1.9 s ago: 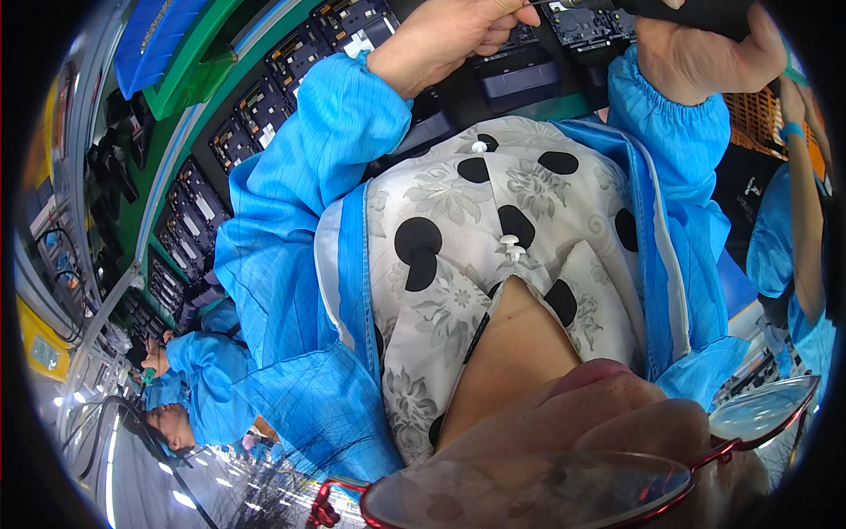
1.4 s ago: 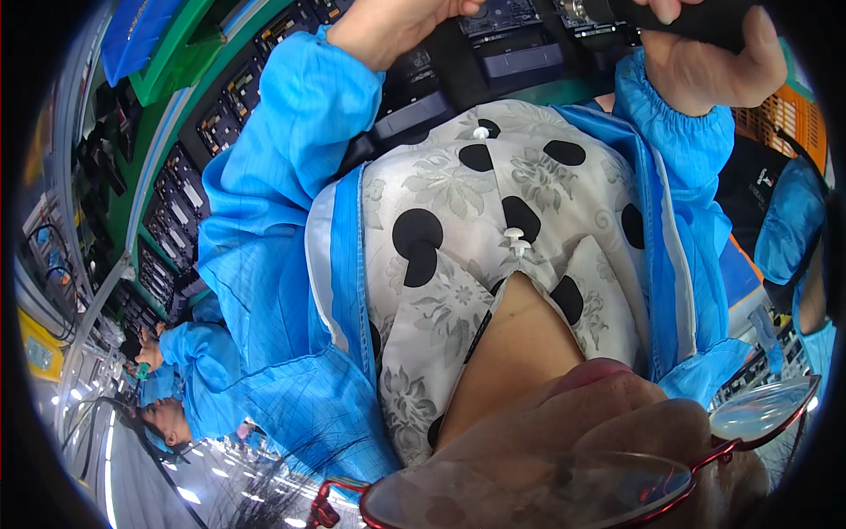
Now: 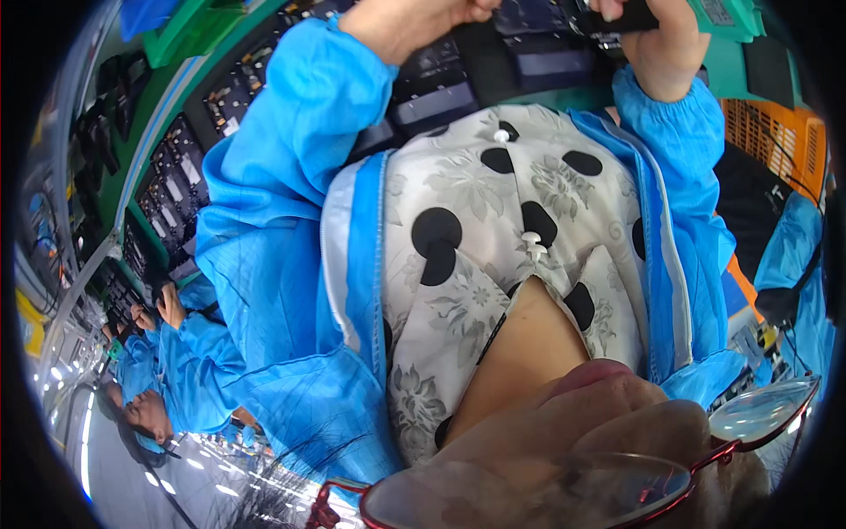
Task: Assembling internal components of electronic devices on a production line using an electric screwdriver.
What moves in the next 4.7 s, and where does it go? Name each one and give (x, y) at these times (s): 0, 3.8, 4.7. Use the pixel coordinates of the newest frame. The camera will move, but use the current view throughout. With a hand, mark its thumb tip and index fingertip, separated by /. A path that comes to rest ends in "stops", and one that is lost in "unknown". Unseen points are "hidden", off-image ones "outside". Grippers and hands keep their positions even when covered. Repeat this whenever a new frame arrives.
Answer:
black and green electric screwdriver: (661, 13) (664, 13) (570, 23)
left hand: outside outside (315, 7)/outside
right hand: outside outside (547, 3)/outside

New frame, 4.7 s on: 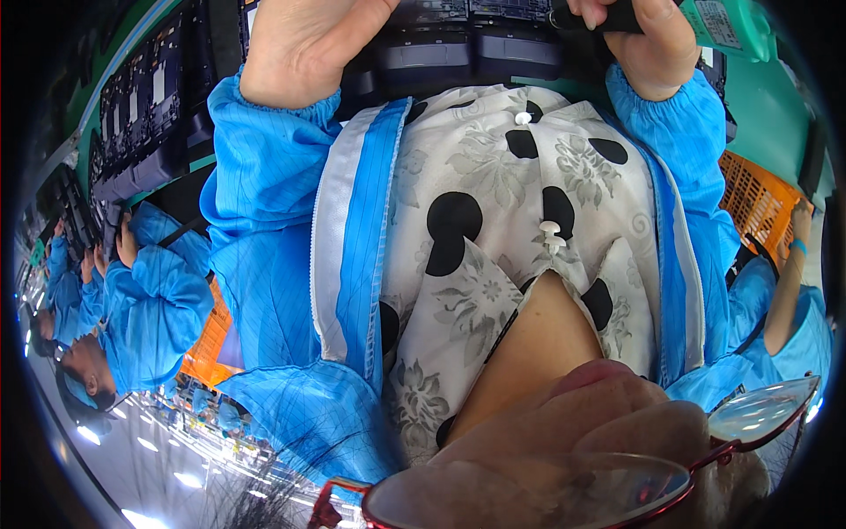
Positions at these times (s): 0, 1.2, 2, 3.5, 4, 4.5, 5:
black and green electric screwdriver: (654, 16) outside (626, 8) hidden hidden hidden hidden

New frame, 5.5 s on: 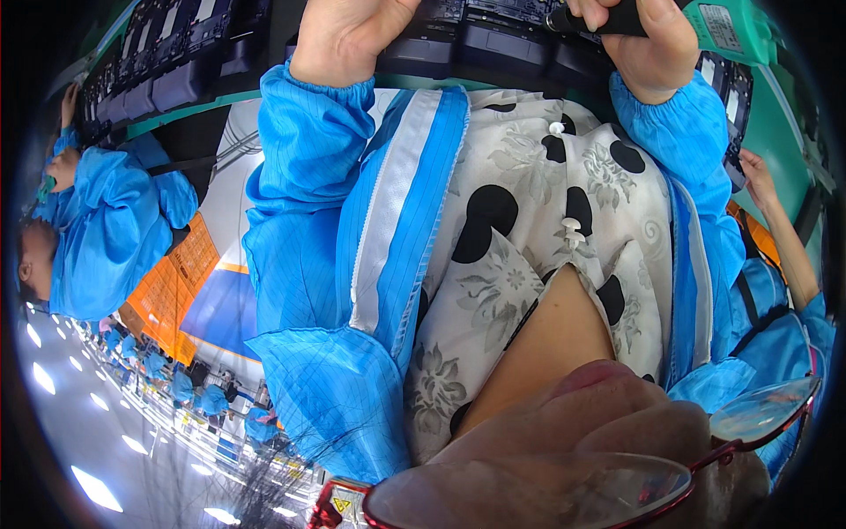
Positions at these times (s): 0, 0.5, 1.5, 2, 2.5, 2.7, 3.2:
black and green electric screwdriver: (654, 19) (622, 5) hidden hidden hidden hidden (599, 9)

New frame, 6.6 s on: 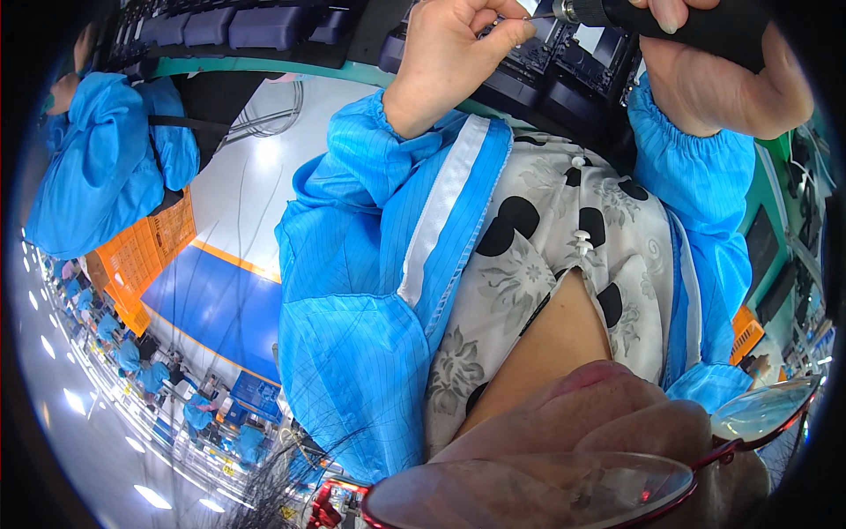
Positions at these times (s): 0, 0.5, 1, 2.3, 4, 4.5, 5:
black and green electric screwdriver: hidden hidden hidden (545, 20) (721, 135) (746, 247) (742, 279)
black tray of device housings: (542, 63) (542, 63) (542, 63) (542, 63) (704, 151) (725, 197) (715, 213)
left hand: (524, 27)/(517, 27) (523, 28)/(513, 30) (414, 27)/(409, 26) (403, 39)/(406, 35) (589, 87)/(585, 70) (671, 178)/(674, 163) (701, 189)/(698, 177)

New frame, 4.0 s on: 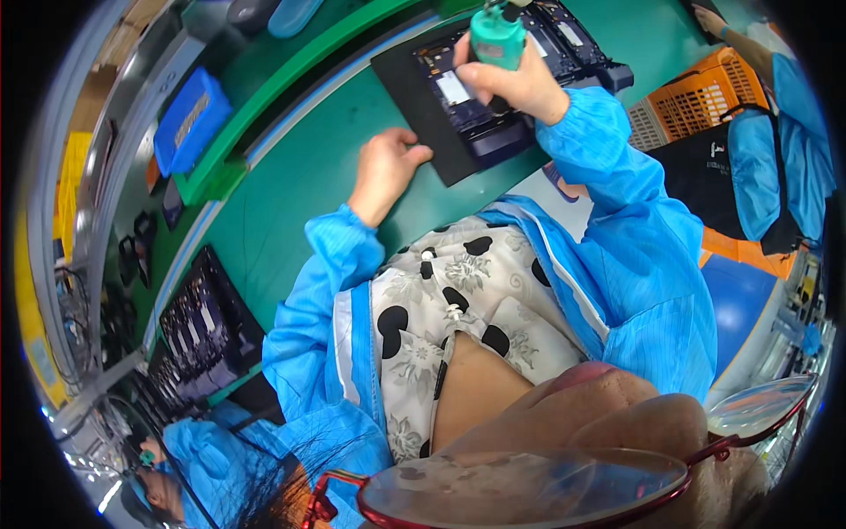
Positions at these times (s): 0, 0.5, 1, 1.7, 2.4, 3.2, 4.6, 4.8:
black and green electric screwdriver: (494, 46) (644, 50) (675, 77) (443, 69) (456, 111) (444, 120) (355, 142) (454, 81)
black tray of device housings: (496, 90) (572, 63) (588, 83) (658, 78) stops
black tray of device housings: (211, 321) (211, 321) (211, 321) (211, 321) (211, 321) (211, 321) (260, 332) (304, 271)
left hand: (426, 153)/(412, 145) (551, 105)/(537, 94) (573, 75)/(560, 72) (241, 100)/(240, 97) (247, 16)/(234, 40) (259, 66)/(229, 67) (213, 326)/(205, 316) (277, 278)/(265, 274)
right hand: (458, 74)/(455, 64) (620, 17)/(622, 19) (675, 42)/(668, 36) (401, 70)/(395, 52) (440, 102)/(419, 88) (422, 104)/(385, 98) (371, 181)/(349, 182) (469, 115)/(435, 118)

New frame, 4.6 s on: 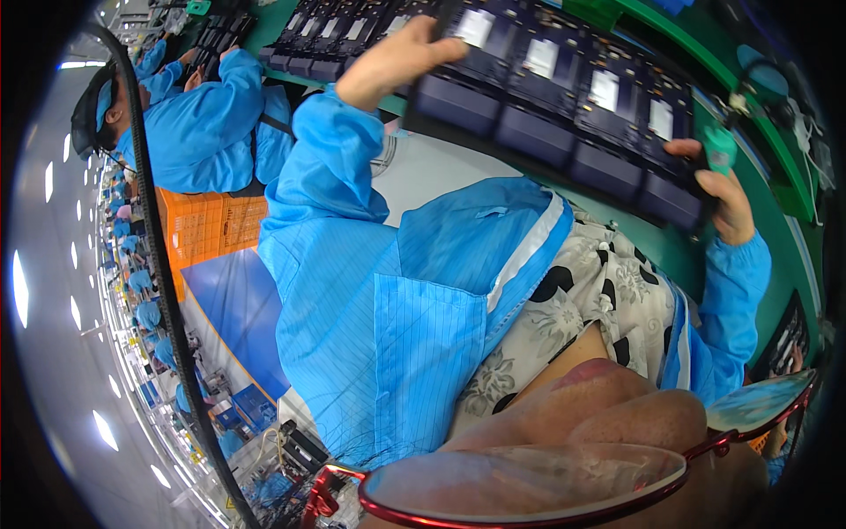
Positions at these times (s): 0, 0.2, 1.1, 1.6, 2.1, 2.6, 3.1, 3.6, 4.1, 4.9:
black and green electric screwdriver: (718, 156) (754, 207) (798, 302) (802, 275) (774, 225) (727, 182) (735, 149) (781, 156) (781, 159) (724, 193)
black tray of device housings: (566, 112) (632, 142) (632, 156) stops
left hand: (471, 48)/(453, 34) (564, 102)/(535, 84) outside outside/(648, 2) (655, 124)/(660, 132) (602, 70)/(606, 83) (607, 95)/(613, 100) (605, 94)/(612, 102) (592, 92)/(600, 100) (591, 91)/(599, 101)
right hand: (706, 179)/(676, 149) (743, 227)/(722, 196) (816, 302)/(816, 275) (817, 283)/(817, 246) (817, 248)/(809, 195) (744, 167)/(741, 140) (767, 134)/(754, 114) (761, 99)/(759, 94) (757, 93)/(754, 90) (766, 211)/(740, 166)

